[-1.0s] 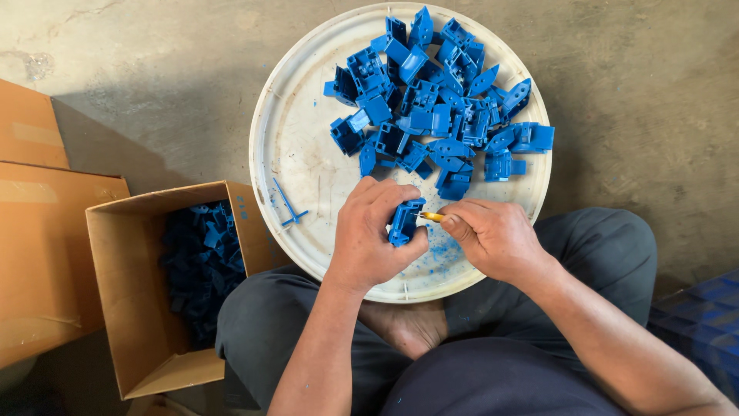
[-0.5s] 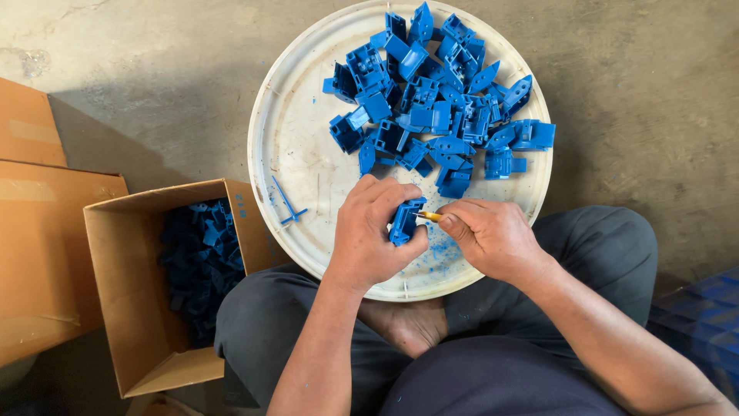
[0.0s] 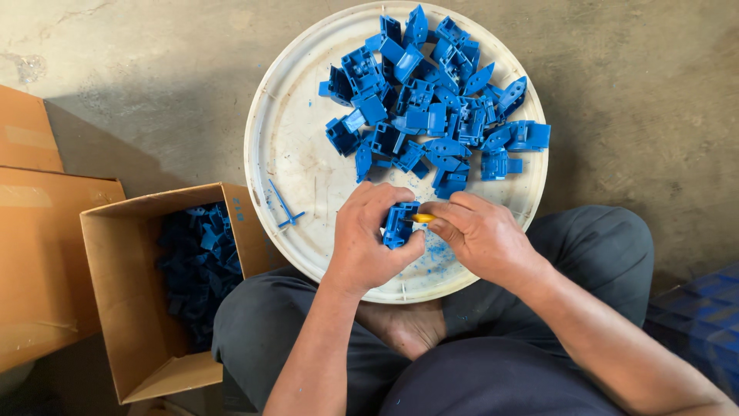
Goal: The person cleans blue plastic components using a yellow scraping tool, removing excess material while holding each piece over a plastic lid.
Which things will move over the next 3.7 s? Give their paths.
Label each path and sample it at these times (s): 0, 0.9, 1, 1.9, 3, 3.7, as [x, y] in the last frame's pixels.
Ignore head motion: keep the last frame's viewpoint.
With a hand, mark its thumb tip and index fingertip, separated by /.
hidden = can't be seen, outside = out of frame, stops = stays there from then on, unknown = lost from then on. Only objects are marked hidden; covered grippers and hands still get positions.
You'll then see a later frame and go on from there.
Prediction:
left hand: [418, 231]/[411, 201] [440, 229]/[409, 196] [439, 230]/[410, 198] [435, 217]/[406, 196] [435, 228]/[411, 201] [430, 235]/[410, 201]

